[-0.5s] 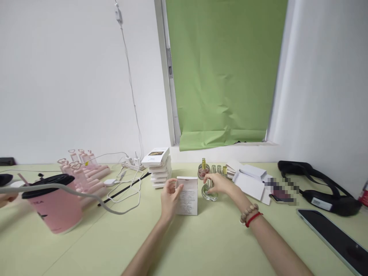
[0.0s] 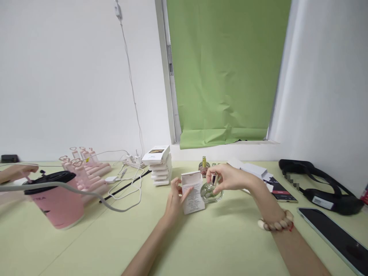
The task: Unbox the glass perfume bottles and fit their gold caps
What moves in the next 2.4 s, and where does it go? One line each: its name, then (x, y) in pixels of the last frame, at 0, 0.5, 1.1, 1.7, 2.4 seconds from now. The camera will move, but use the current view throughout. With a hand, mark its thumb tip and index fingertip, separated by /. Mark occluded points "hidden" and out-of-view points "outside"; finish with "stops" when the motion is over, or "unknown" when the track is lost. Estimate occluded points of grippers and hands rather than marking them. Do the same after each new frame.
round pale green glass perfume bottle: (210, 192) (196, 181) (196, 188) hidden hidden
left hand: (190, 188)/(181, 182) (194, 191)/(186, 178) (198, 194)/(194, 181) (197, 194)/(193, 184) (193, 190)/(192, 177)
right hand: (214, 194)/(209, 184) (203, 178)/(200, 173) (201, 188)/(196, 181) (198, 185)/(195, 188) (206, 178)/(198, 178)

